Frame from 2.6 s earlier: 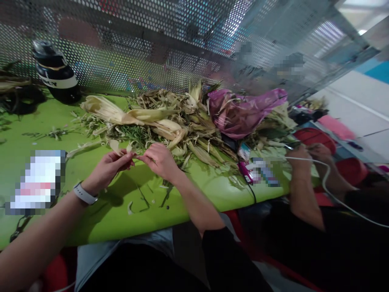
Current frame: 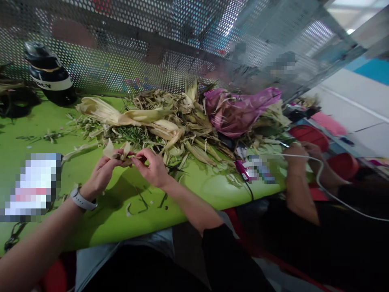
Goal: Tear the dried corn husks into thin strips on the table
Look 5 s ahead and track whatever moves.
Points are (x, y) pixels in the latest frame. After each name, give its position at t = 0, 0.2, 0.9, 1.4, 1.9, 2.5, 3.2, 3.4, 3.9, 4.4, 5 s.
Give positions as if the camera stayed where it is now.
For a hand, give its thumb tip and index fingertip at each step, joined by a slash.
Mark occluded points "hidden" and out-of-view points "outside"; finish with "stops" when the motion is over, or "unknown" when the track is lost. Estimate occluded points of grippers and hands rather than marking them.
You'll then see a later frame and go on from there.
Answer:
small pale corn husk strip bundle: (123, 156) (124, 155) (120, 150) (126, 158) (128, 155) (124, 151) (129, 157) (128, 156) (131, 160) (129, 157) (126, 155)
left hand: (124, 159)/(128, 155) (126, 158)/(129, 153) (123, 151)/(118, 149) (131, 167)/(133, 162) (132, 161)/(133, 156) (128, 154)/(126, 151) (131, 163)/(132, 150) (130, 162)/(132, 151) (132, 161)/(135, 158) (128, 153)/(132, 151) (132, 159)/(132, 154)
right hand: (133, 160)/(136, 160) (132, 161)/(135, 160) (130, 163)/(131, 158) (132, 161)/(136, 161) (132, 158)/(136, 159) (135, 156)/(133, 144) (134, 161)/(133, 160) (135, 160)/(135, 160) (133, 162)/(133, 162) (132, 159)/(134, 159) (133, 157)/(137, 156)

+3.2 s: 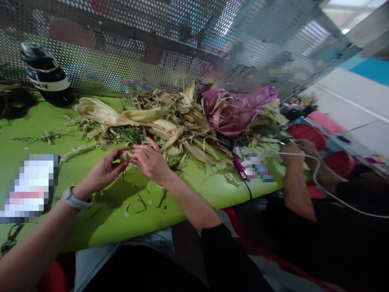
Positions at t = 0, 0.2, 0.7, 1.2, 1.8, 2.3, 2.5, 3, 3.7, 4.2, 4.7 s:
small pale corn husk strip bundle: (128, 157) (126, 157) (129, 160) (127, 158) (125, 156) (121, 150) (121, 150) (118, 150) (127, 154) (129, 155) (130, 155)
left hand: (129, 164)/(130, 150) (128, 162)/(130, 151) (130, 161)/(133, 158) (126, 153)/(130, 151) (130, 159)/(130, 154) (122, 151)/(113, 146) (121, 150)/(114, 147) (121, 150)/(113, 147) (131, 158)/(127, 154) (131, 161)/(127, 156) (132, 162)/(128, 159)
right hand: (132, 161)/(132, 160) (133, 160)/(133, 161) (131, 163)/(131, 162) (130, 160)/(132, 159) (131, 157)/(136, 156) (136, 154)/(141, 143) (135, 156)/(141, 146) (130, 163)/(132, 162) (134, 154)/(134, 152) (134, 156)/(135, 156) (136, 158)/(141, 150)

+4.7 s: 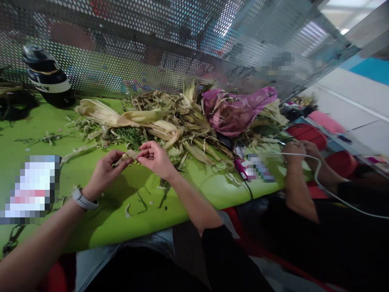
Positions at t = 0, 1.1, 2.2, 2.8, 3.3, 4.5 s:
small pale corn husk strip bundle: (131, 156) (131, 157) (137, 173) (130, 159) (123, 156) (118, 158)
right hand: (137, 159)/(141, 150) (136, 158)/(141, 148) (132, 153)/(137, 156) (144, 144)/(139, 154) (145, 145)/(147, 154) (123, 180)/(129, 179)

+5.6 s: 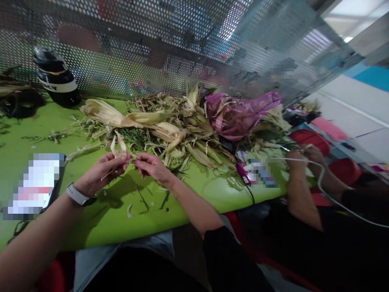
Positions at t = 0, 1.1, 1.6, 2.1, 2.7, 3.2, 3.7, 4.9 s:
small pale corn husk strip bundle: (124, 155) (140, 175) (135, 165) (126, 155) (123, 152) (120, 152) (121, 154) (136, 173)
left hand: (129, 160)/(129, 160) (145, 183)/(145, 188) (138, 163)/(141, 172) (130, 152)/(136, 159) (125, 150)/(130, 148) (123, 149)/(127, 149) (127, 155)/(130, 159) (145, 177)/(142, 182)
right hand: (133, 163)/(137, 168) (136, 158)/(138, 160) (139, 155)/(140, 160) (140, 150)/(140, 163) (135, 162)/(142, 169) (129, 170)/(135, 179) (133, 161)/(137, 169) (133, 166)/(132, 162)

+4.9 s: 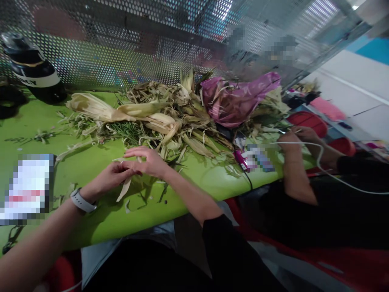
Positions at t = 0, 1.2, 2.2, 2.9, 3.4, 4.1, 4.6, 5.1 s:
small pale corn husk strip bundle: (129, 170) (127, 163) (116, 149) (123, 157) (133, 158) (120, 148) (116, 146) (121, 151)
left hand: (140, 173)/(138, 178) (131, 160)/(134, 166) (123, 153)/(119, 150) (133, 163)/(124, 158) (134, 165)/(130, 160) (120, 153)/(120, 147) (119, 149)/(116, 148) (126, 157)/(126, 152)
right hand: (126, 163)/(125, 158) (135, 142)/(137, 150) (124, 160)/(133, 165) (125, 162)/(126, 155) (132, 149)/(135, 154) (125, 161)/(128, 163) (125, 161)/(123, 161) (130, 152)/(133, 153)

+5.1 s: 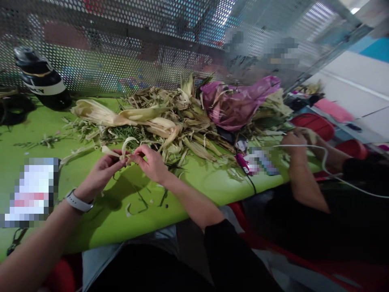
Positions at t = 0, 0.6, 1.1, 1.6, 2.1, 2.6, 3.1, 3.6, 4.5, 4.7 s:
small pale corn husk strip bundle: (122, 155) (123, 156) (120, 155) (125, 161) (126, 157) (126, 155) (129, 167) (130, 165) (126, 166) (129, 168)
left hand: (127, 161)/(127, 156) (128, 161)/(124, 155) (127, 161)/(121, 156) (128, 171)/(132, 166) (129, 163)/(128, 157) (127, 159)/(123, 154) (132, 173)/(133, 169) (132, 171)/(132, 168) (130, 172)/(133, 169) (130, 173)/(130, 174)
right hand: (131, 155)/(134, 157) (131, 155)/(134, 154) (128, 163)/(129, 162) (126, 163)/(132, 160) (129, 156)/(135, 155) (129, 156)/(132, 153) (126, 168)/(130, 165) (127, 162)/(133, 159) (137, 166)/(127, 160) (139, 162)/(134, 157)

